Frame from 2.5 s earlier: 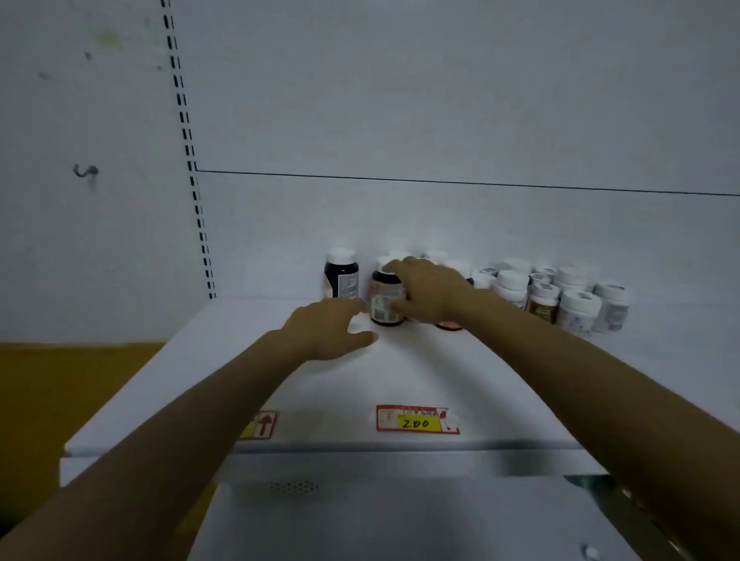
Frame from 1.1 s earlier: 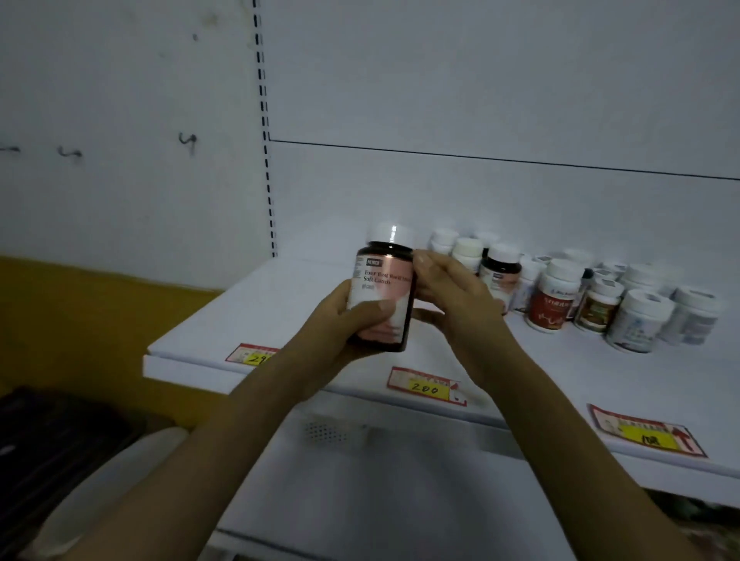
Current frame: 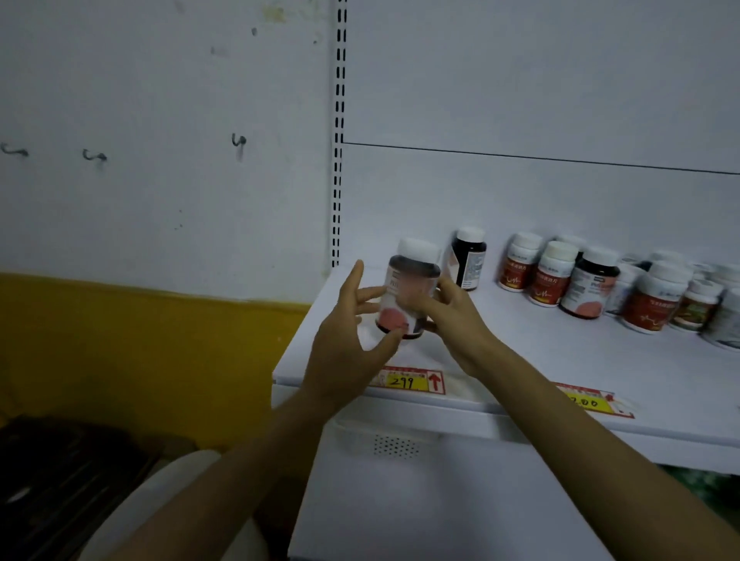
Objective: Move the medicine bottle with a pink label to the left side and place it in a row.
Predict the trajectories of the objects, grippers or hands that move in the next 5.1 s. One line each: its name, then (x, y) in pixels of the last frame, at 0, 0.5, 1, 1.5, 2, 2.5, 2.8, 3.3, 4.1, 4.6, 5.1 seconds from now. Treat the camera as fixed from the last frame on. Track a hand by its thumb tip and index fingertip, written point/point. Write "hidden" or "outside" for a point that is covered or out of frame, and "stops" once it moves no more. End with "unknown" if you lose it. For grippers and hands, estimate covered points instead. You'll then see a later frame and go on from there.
dark bottle with pink label: (409, 289) (399, 312) (400, 314) (400, 314) (400, 314) (400, 314) (400, 314) (400, 314) (400, 314) (399, 309) (407, 314)
dark bottle with pink label: (467, 258) (467, 258) (467, 258) (467, 258) (470, 260) (572, 267) (588, 295) (599, 336) (508, 316) (461, 319) (456, 320)
left hand: (409, 326)/(365, 259) (393, 348)/(390, 307) (383, 312)/(372, 270) (514, 216)/(497, 178) (543, 280)/(517, 242) (599, 295)/(566, 260) (622, 337)/(590, 297) (656, 392)/(589, 319) (470, 350)/(411, 296) (425, 332)/(378, 291) (432, 328)/(368, 281)
right hand: (399, 298)/(407, 276) (387, 338)/(403, 295) (413, 327)/(428, 283) (460, 245)/(487, 231) (461, 247)/(474, 235) (584, 244)/(569, 240) (604, 280)/(570, 263) (660, 324)/(624, 313) (499, 344)/(505, 309) (448, 349)/(462, 318) (440, 357)/(458, 315)

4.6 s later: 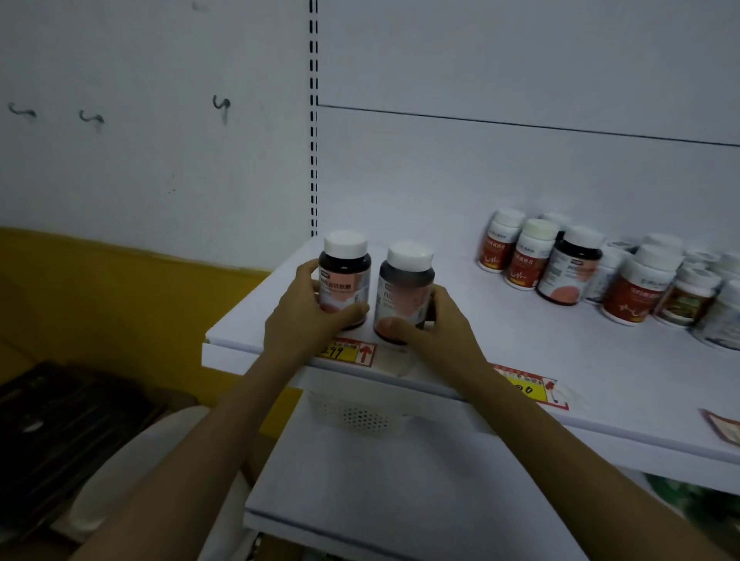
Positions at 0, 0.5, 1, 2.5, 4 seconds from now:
dark bottle with pink label: (570, 266) (570, 266) (570, 266) (537, 286) (362, 215)
left hand: (366, 303)/(325, 259) (367, 299)/(310, 247) (539, 328)/(514, 268) (581, 317)/(539, 275) (360, 211)/(358, 202)
right hand: (385, 321)/(406, 292) (372, 329)/(403, 289) (520, 328)/(527, 286) (565, 242)/(557, 244) (351, 185)/(352, 176)

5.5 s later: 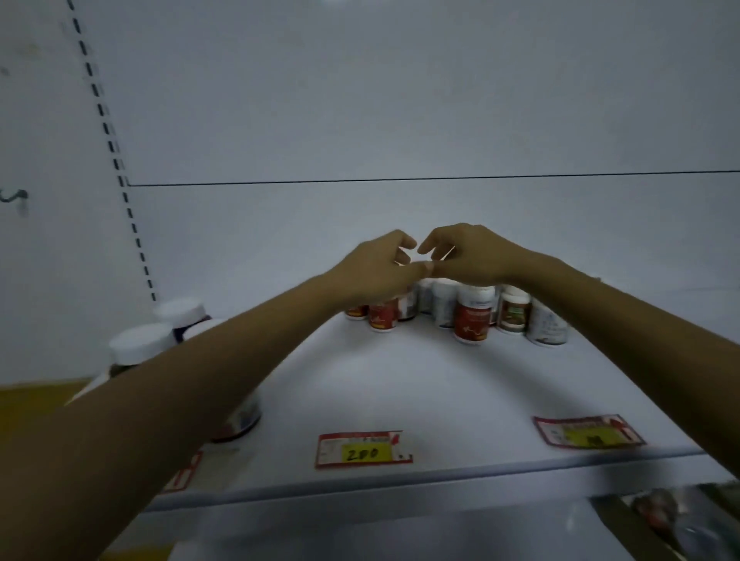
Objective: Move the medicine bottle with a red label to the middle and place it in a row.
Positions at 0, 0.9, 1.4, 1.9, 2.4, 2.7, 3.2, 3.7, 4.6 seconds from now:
white bottle with red label: (473, 311) (473, 313) (465, 315) (465, 317) (446, 319) (362, 357) (351, 370) (349, 374) (352, 379)
left hand: (432, 256)/(417, 238) (497, 349)/(454, 312) (496, 343)/(462, 315) (498, 347)/(464, 317) (472, 359)/(434, 299) (383, 408)/(350, 347) (364, 421)/(335, 363) (365, 429)/(336, 367) (372, 430)/(339, 370)
right hand: (417, 269)/(418, 252) (471, 301)/(469, 276) (484, 324)/(477, 294) (482, 344)/(473, 306) (454, 336)/(452, 300) (364, 376)/(368, 334) (347, 414)/(350, 356) (345, 416)/(347, 365) (345, 421)/(349, 368)

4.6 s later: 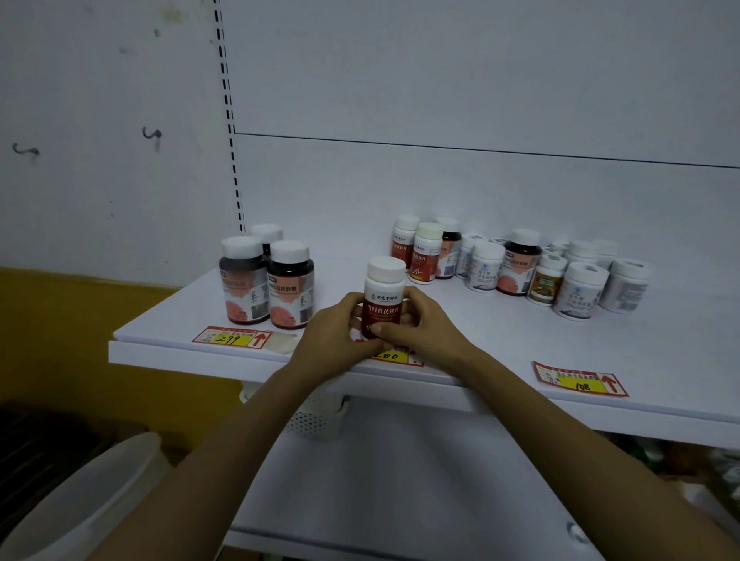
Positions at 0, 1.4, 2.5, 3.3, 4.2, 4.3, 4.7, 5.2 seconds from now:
red-label bottle with cream cap: (425, 252) (422, 259) (477, 295) (432, 303) (425, 303) stops
left hand: (391, 339)/(374, 293) (416, 182)/(401, 163) (496, 344)/(461, 283) (399, 307)/(353, 258) (401, 327)/(370, 285) (399, 326)/(369, 285) (399, 328)/(370, 284) (406, 323)/(365, 274)
right hand: (372, 328)/(382, 293) (415, 240)/(416, 226) (472, 320)/(480, 285) (419, 329)/(432, 298) (408, 339)/(423, 295) stops

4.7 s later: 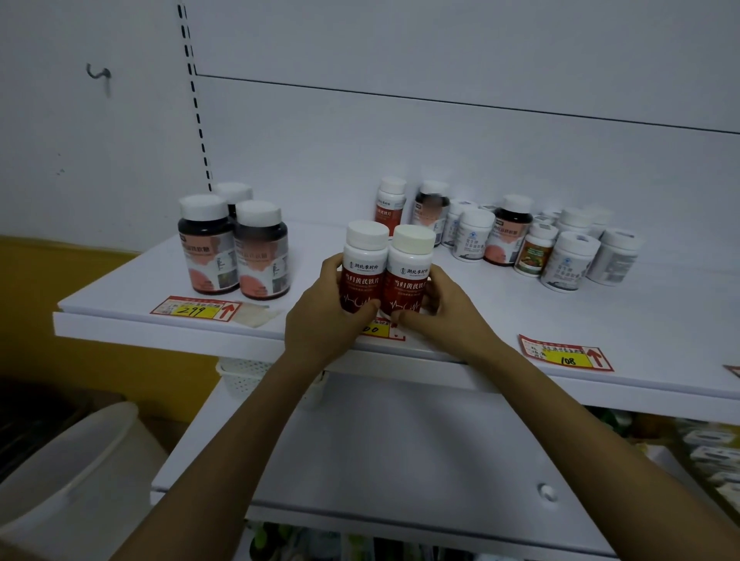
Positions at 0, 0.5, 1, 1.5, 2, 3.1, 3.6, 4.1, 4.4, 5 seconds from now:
white bottle with red label: (390, 206) (390, 206) (390, 206) (392, 206) (382, 210) (371, 129) (388, 146) (372, 210) (363, 215) (370, 218)
left hand: (380, 299)/(349, 251) (388, 294)/(343, 240) (420, 170)/(390, 135) (393, 183)/(368, 167) (373, 192)/(349, 168) (390, 166)/(352, 98) (390, 228)/(327, 157) (376, 286)/(352, 260) (373, 287)/(351, 259) (377, 283)/(362, 243)
right hand: (390, 310)/(406, 262) (388, 306)/(406, 265) (437, 178)/(440, 174) (379, 178)/(380, 160) (366, 193)/(364, 176) (397, 74)/(389, 74) (406, 93)/(412, 102) (361, 202)/(374, 197) (359, 222)/(366, 215) (369, 183)/(370, 205)

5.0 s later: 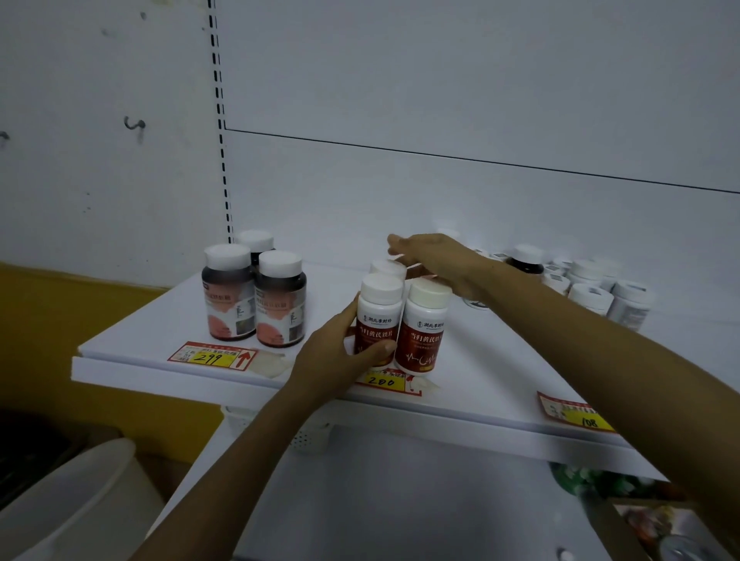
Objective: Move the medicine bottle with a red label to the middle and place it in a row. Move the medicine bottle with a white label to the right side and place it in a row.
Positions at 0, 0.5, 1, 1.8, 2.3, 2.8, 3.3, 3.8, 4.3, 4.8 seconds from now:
white bottle with white and blue label: hidden hidden hidden hidden hidden (588, 312) (606, 329) (596, 345) (572, 360) (566, 359)
left hand: (395, 337)/(379, 294) (402, 350)/(385, 301) (399, 360)/(379, 302) (411, 346)/(349, 272) (603, 336)/(568, 266) (601, 362)/(559, 330) (604, 365)/(570, 331) (602, 366)/(578, 339) (580, 393)/(545, 349) (569, 393)/(538, 351)
right hand: (388, 238)/(386, 256) (447, 307)/(434, 304) (405, 360)/(419, 324) (413, 348)/(433, 302) (570, 309)/(570, 289) (574, 322)/(588, 309) (600, 339)/(583, 332) (595, 354)/(571, 338) (583, 380)/(570, 352) (579, 392)/(574, 371)

